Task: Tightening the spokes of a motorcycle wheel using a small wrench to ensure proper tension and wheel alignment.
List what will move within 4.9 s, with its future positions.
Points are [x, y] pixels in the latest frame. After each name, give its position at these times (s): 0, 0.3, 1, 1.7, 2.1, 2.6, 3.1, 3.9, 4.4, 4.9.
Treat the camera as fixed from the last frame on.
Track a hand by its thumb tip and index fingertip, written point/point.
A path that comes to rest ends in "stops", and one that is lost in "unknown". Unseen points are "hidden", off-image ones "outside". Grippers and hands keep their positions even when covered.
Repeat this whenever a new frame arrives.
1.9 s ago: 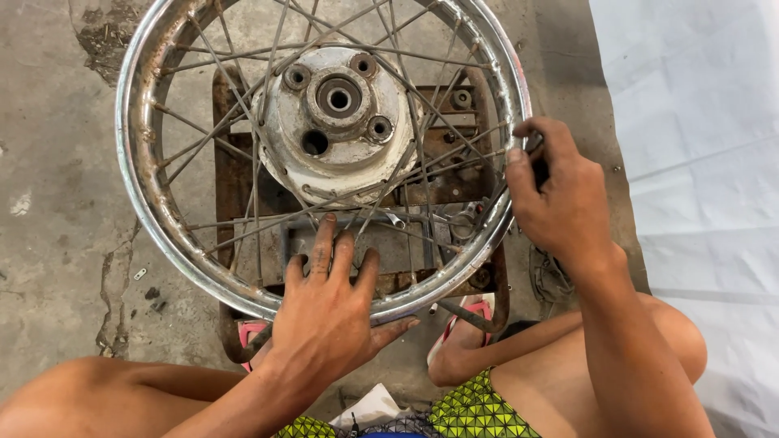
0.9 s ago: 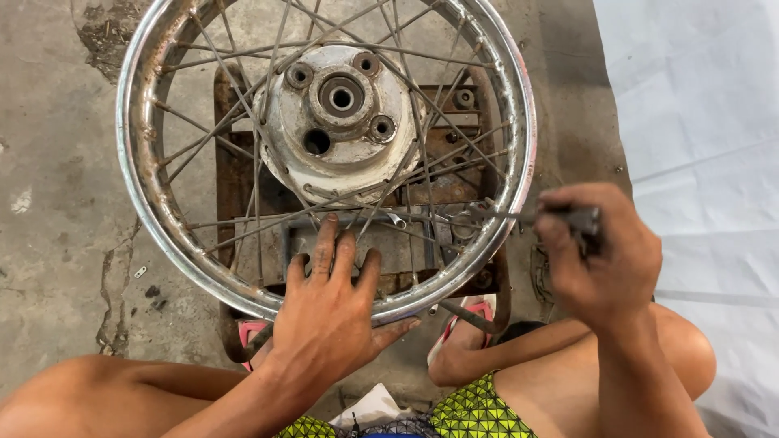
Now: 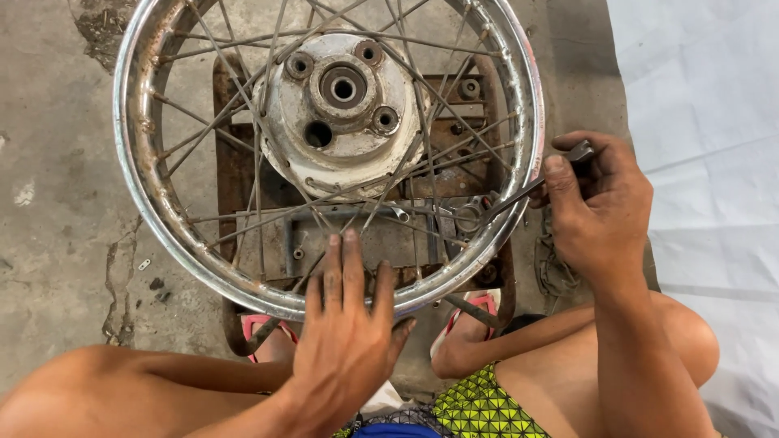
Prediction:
small metal spoke wrench: [536, 185] [536, 185] [532, 190] [533, 245] [476, 264] [556, 199] [537, 185] [519, 186] [486, 265] [542, 191]
left hand: [419, 321]/[385, 261] [451, 405]/[463, 365] [441, 390]/[449, 356] [424, 335]/[420, 288] [416, 317]/[403, 267] [419, 318]/[399, 270] stops
right hand: [550, 165]/[562, 144] [552, 164]/[561, 144] [542, 170]/[573, 124] [552, 273]/[573, 263] [462, 333]/[443, 313] [586, 184]/[591, 157] [556, 160]/[556, 142] [541, 157]/[539, 128] [499, 327]/[484, 312] [570, 171]/[573, 143]

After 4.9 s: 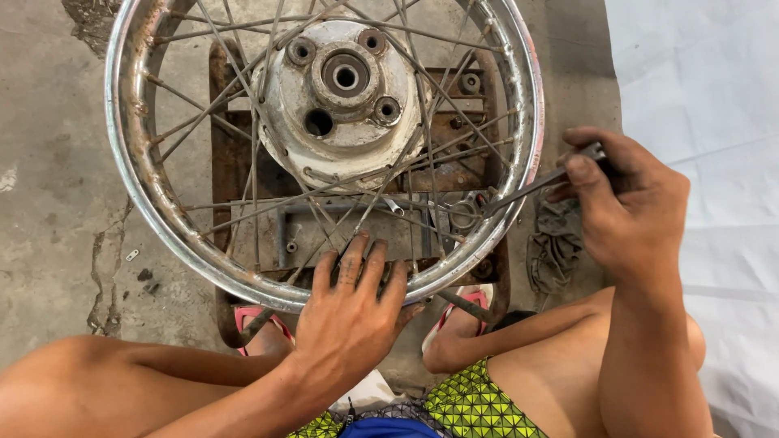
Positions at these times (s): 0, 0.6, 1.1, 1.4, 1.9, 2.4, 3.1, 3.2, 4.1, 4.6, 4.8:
small metal spoke wrench: [543, 183] [528, 173] [513, 172] [495, 241] [566, 222] [556, 193] [540, 197] [538, 193] [529, 234] [545, 186] [535, 168]
left hand: [417, 306]/[396, 259] [415, 308]/[398, 260] [418, 307]/[398, 260] [412, 308]/[396, 259] [413, 308]/[394, 262] [414, 294]/[431, 215] stops
right hand: [571, 163]/[574, 135] [545, 145]/[545, 122] [520, 149]/[519, 124] [502, 291]/[490, 277] [547, 223]/[555, 209] [558, 184]/[567, 161] [539, 185]/[559, 156] [534, 179]/[568, 139] [521, 255]/[529, 233] [562, 184]/[582, 146] [558, 156]/[572, 104]

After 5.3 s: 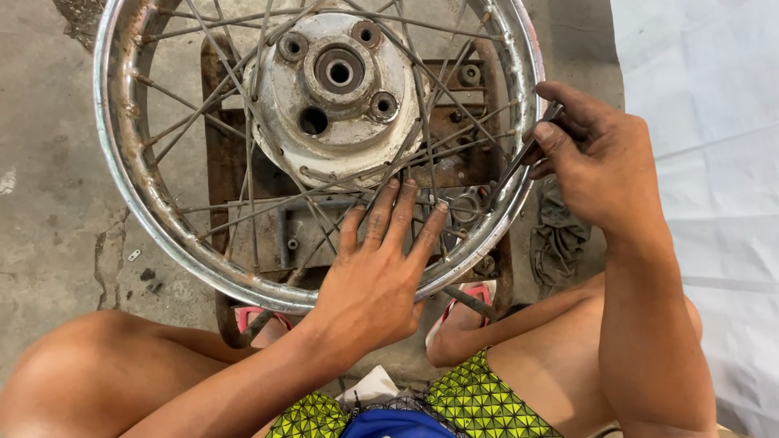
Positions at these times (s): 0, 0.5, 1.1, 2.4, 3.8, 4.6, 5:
small metal spoke wrench: [525, 152] [522, 155] [510, 159] [547, 156] [539, 172] [543, 192] [535, 217]
left hand: [421, 297]/[436, 205] [421, 297]/[437, 207] [429, 298]/[437, 206] [427, 299]/[439, 206] [431, 295]/[440, 206] [441, 287]/[435, 207] [452, 301]/[434, 206]
right hand: [540, 135]/[540, 88] [540, 134]/[537, 89] [524, 138]/[523, 95] [557, 139]/[582, 82] [566, 169]/[573, 132] [563, 191]/[580, 175] [557, 217]/[581, 211]

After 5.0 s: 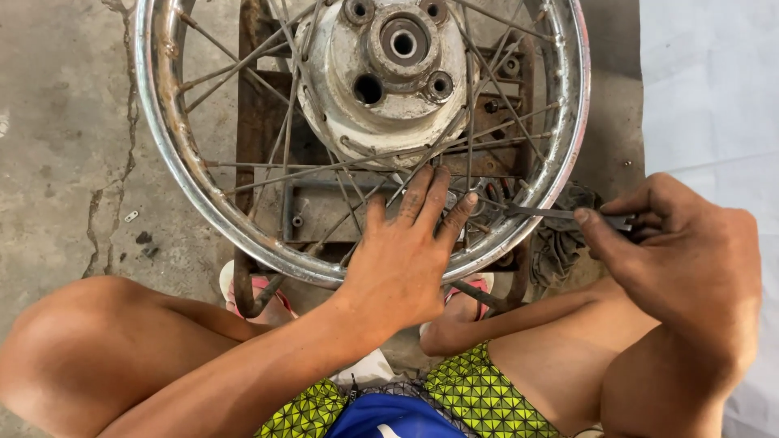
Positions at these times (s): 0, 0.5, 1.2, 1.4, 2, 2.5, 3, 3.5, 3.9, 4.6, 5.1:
small metal spoke wrench: [567, 217] [567, 213] [563, 249] [603, 185] [563, 167] [524, 227] [586, 223] [576, 180] [550, 166] [537, 233] [591, 173]
left hand: [469, 291]/[465, 193] [467, 286]/[466, 194] [444, 271]/[471, 192] [439, 278]/[472, 195] [454, 277]/[472, 191] [441, 274]/[471, 191] stops
right hand: [589, 218]/[616, 216] [629, 175]/[586, 181] [647, 309]/[587, 324] [744, 122]/[686, 162] [633, 84]/[597, 122] [540, 266]/[527, 296] [657, 227]/[633, 270] [675, 98]/[646, 157] [582, 86]/[551, 132] [539, 266]/[529, 232] [620, 154]/[630, 133]

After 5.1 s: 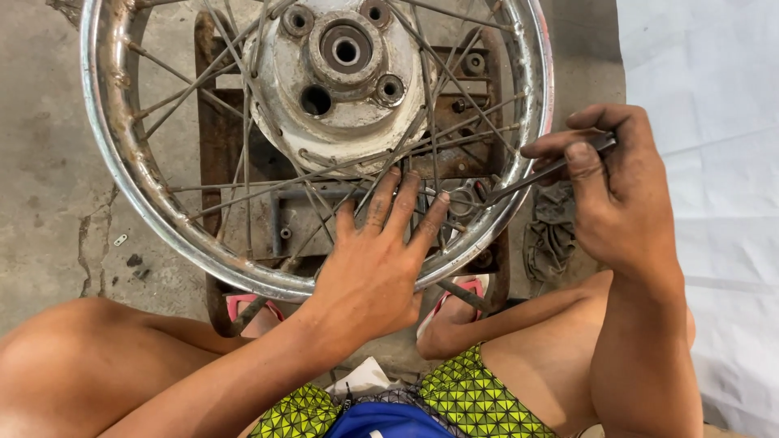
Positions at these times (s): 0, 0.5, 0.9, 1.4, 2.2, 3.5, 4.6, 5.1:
small metal spoke wrench: [549, 168] [533, 160] [531, 170] [543, 223] [537, 161] [478, 249] [447, 279] [541, 157]
right hand: [574, 146]/[582, 125] [543, 134]/[555, 102] [557, 156]/[563, 115] [567, 255]/[570, 219] [570, 136]/[572, 107] [487, 306]/[479, 293] [436, 347]/[438, 333] [555, 143]/[569, 102]

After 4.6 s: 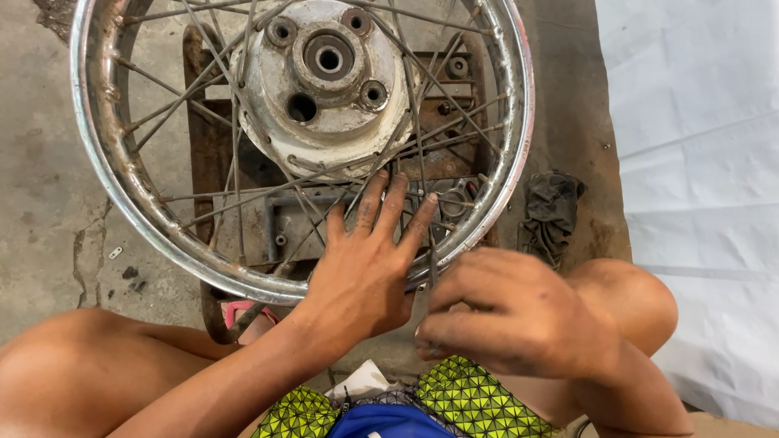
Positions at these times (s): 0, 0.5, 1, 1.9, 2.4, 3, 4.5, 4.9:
small metal spoke wrench: [433, 275] [526, 153] [515, 152] [487, 237] [521, 195] [496, 185] [472, 230] [428, 280]
left hand: [400, 287]/[428, 195] [409, 282]/[429, 194] [414, 281]/[429, 196] [412, 285]/[430, 195] [410, 284]/[430, 195] [418, 281]/[431, 194] [433, 274]/[421, 189] [426, 277]/[423, 183]
right hand: [424, 342]/[426, 328] [538, 139]/[550, 99] [528, 126]/[534, 91] [491, 296]/[499, 279] [516, 192]/[538, 177] [495, 165]/[504, 162] [483, 172]/[472, 219] [403, 286]/[423, 296]

